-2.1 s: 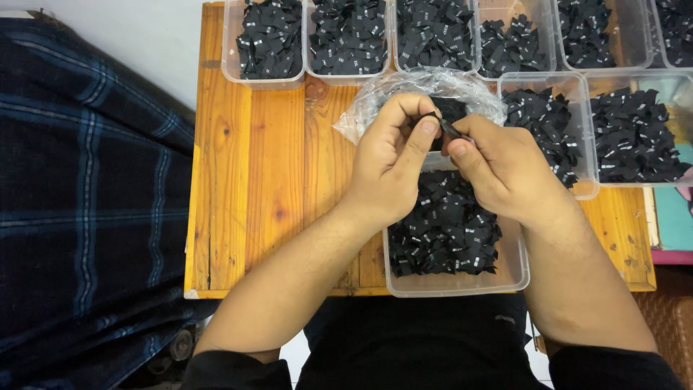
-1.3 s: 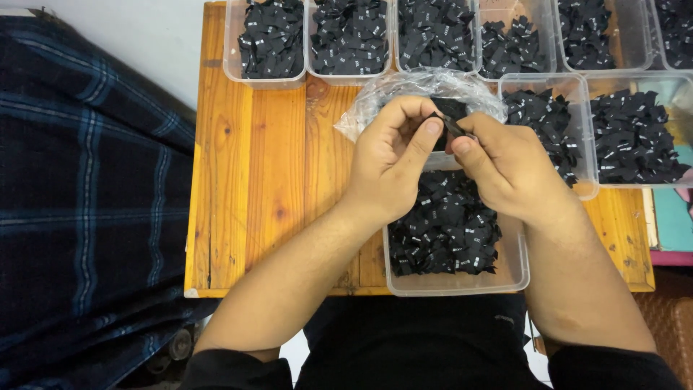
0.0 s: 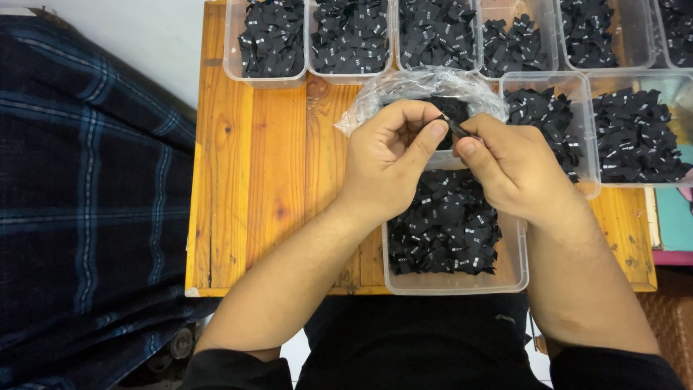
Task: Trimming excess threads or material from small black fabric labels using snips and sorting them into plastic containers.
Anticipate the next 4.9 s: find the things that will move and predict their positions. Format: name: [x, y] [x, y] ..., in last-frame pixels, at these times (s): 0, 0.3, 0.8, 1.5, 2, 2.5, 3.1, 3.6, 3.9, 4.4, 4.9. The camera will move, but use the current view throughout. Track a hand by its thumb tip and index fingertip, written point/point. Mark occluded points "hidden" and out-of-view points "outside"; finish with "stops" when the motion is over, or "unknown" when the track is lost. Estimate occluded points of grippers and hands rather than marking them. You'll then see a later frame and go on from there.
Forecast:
small black fabric label: [442, 118] [442, 118] [443, 118] [446, 120] [447, 123] [449, 124] [449, 125] [450, 124] [448, 122] [452, 127] [451, 129]

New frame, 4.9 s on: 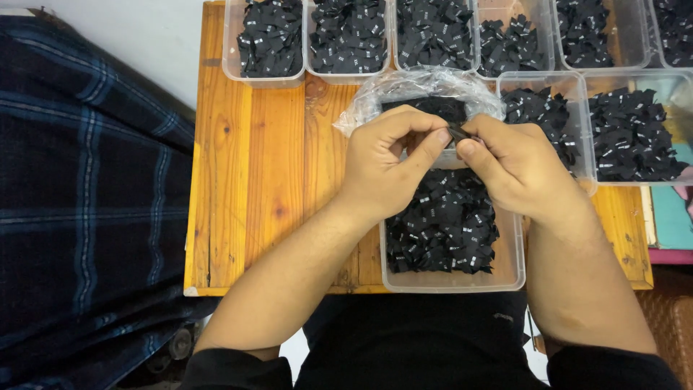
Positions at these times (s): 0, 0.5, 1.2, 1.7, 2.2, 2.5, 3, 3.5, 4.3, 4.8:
thread snips with pink grip: [467, 134] [466, 135] [486, 123] [531, 109] [599, 84] [529, 133] [626, 101] [601, 126] [592, 144] [598, 137]
small black fabric label: [448, 128] [448, 128] [446, 120] [435, 113] [443, 115] [460, 129] hidden hidden hidden hidden
left hand: [443, 132]/[448, 134] [444, 134]/[447, 135] [442, 128]/[447, 117] [409, 109]/[435, 104] [438, 124]/[445, 112] [454, 145]/[457, 115] [466, 165]/[474, 154] [421, 211]/[442, 228] [420, 195]/[426, 214] [459, 205]/[463, 222]
right hand: [465, 142]/[470, 155] [464, 142]/[477, 159] [485, 130]/[473, 144] [509, 111]/[498, 115] [555, 88]/[538, 90] [482, 136]/[481, 128] [579, 92]/[575, 100] [583, 133]/[573, 121] [555, 131]/[545, 111] [558, 132]/[544, 118]

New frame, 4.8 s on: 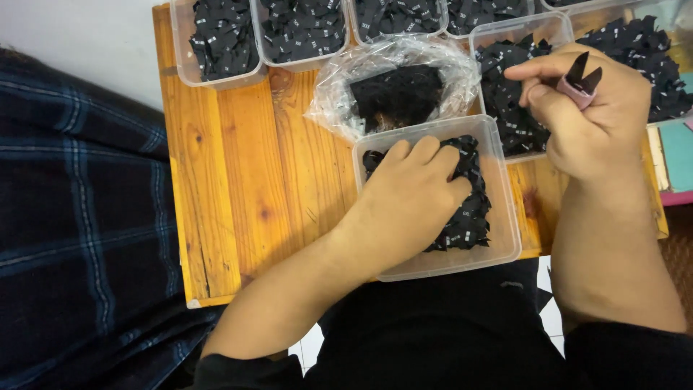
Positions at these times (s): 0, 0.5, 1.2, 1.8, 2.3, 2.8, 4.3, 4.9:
thread snips with pink grip: [578, 87] [569, 91] [568, 94] [524, 147] [523, 141] [536, 129] [552, 123] [531, 151]
small black fabric label: hidden hidden hidden hidden [477, 150] [484, 140] [492, 132] [478, 155]
left hand: [436, 185]/[442, 202] [437, 185]/[451, 187] [440, 189]/[451, 195] [453, 177]/[457, 178] [456, 179]/[446, 192] [468, 204]/[474, 207] [480, 186]/[471, 191] [462, 160]/[460, 170]
right hand: [534, 89]/[516, 74] [526, 91]/[508, 83] [525, 88]/[506, 86] [483, 171]/[479, 151] [483, 154]/[486, 151] [489, 138]/[494, 142] [497, 130]/[504, 134] [483, 169]/[485, 168]

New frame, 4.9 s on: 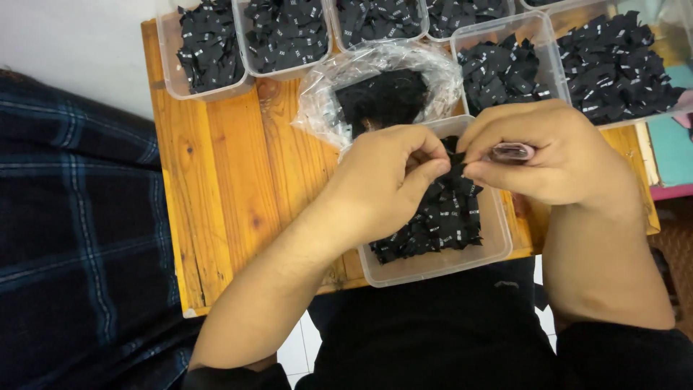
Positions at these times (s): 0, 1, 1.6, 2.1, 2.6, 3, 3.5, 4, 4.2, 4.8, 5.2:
thread snips with pink grip: [511, 153] [536, 129] [526, 116] [524, 120] [517, 124] [512, 133] [465, 96] [444, 103] [431, 113] [429, 117] [429, 120]
small black fabric label: [460, 158] [474, 149] [475, 128] [472, 134] [465, 139] [456, 145] [408, 104] [387, 102] [391, 102] stops
left hand: [443, 164]/[442, 174] [446, 171]/[445, 142] [490, 361]/[513, 336] [530, 319]/[533, 310] unknown
right hand: [465, 171]/[467, 171] [479, 149]/[481, 147] [476, 123]/[483, 129] [473, 132]/[479, 134] [470, 132]/[473, 137] [463, 143]/[466, 146] [423, 107]/[423, 110] [441, 117]/[427, 104] [436, 123]/[418, 107] [432, 129]/[425, 118] [431, 130]/[429, 123]

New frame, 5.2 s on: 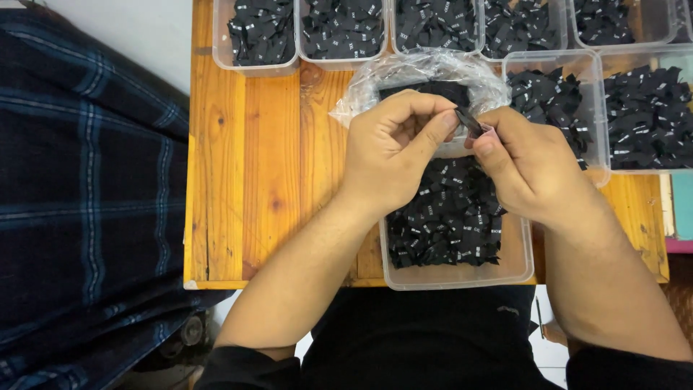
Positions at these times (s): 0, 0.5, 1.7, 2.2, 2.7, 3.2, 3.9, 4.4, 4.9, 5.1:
thread snips with pink grip: [480, 131] [480, 130] [484, 122] [502, 120] [485, 128] [473, 130] [474, 130] [475, 130] [485, 119] [533, 126]
small black fabric label: [457, 110] [458, 111] [457, 108] [430, 106] [449, 111] [443, 105] [441, 106] [442, 106] [444, 105] [458, 118]
left hand: [452, 117]/[454, 116] [452, 117]/[455, 118] [449, 113]/[453, 103] [439, 110]/[442, 98] [439, 113]/[451, 104] [439, 110]/[444, 103] [438, 112]/[445, 105] [438, 113]/[445, 106] [440, 111]/[448, 98] [449, 125]/[462, 104]
right hand: [482, 141]/[475, 135] [482, 141]/[478, 133] [490, 129]/[483, 139] [501, 133]/[485, 130] [485, 143]/[470, 133] [472, 142]/[472, 136] [472, 140]/[474, 140] [472, 142]/[473, 140] [485, 132]/[482, 135] [487, 130]/[493, 118]

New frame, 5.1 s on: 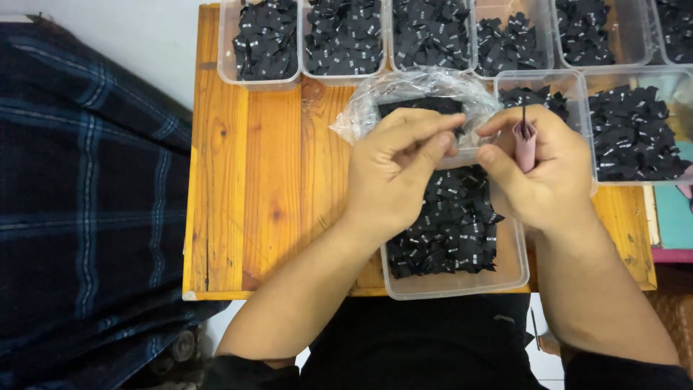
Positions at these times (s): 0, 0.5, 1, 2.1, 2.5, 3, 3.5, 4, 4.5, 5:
thread snips with pink grip: [525, 140] [535, 134] [542, 131] [540, 119] [543, 113] [538, 115] [539, 115] [532, 154] [514, 156] [521, 147]
small black fabric label: [456, 132] [477, 135] [485, 130] hidden hidden hidden hidden hidden hidden hidden
small black fabric label: hidden hidden hidden hidden hidden hidden [461, 161] [476, 155] [468, 154] [468, 151]
left hand: [447, 138]/[459, 119] [458, 154]/[467, 138] [473, 183]/[461, 163] [343, 88]/[352, 79] [408, 188]/[422, 202] [398, 187]/[408, 206] [443, 166]/[447, 174] [462, 163]/[462, 163] [462, 158]/[470, 148] [459, 154]/[462, 149]
right hand: [482, 143]/[488, 132] [490, 133]/[496, 134] [502, 129]/[507, 128] [519, 122]/[517, 117] [521, 116]/[521, 111] [518, 118]/[518, 113] [517, 119]/[515, 114] [487, 163]/[491, 152] [474, 158]/[478, 161] [476, 146]/[481, 146]

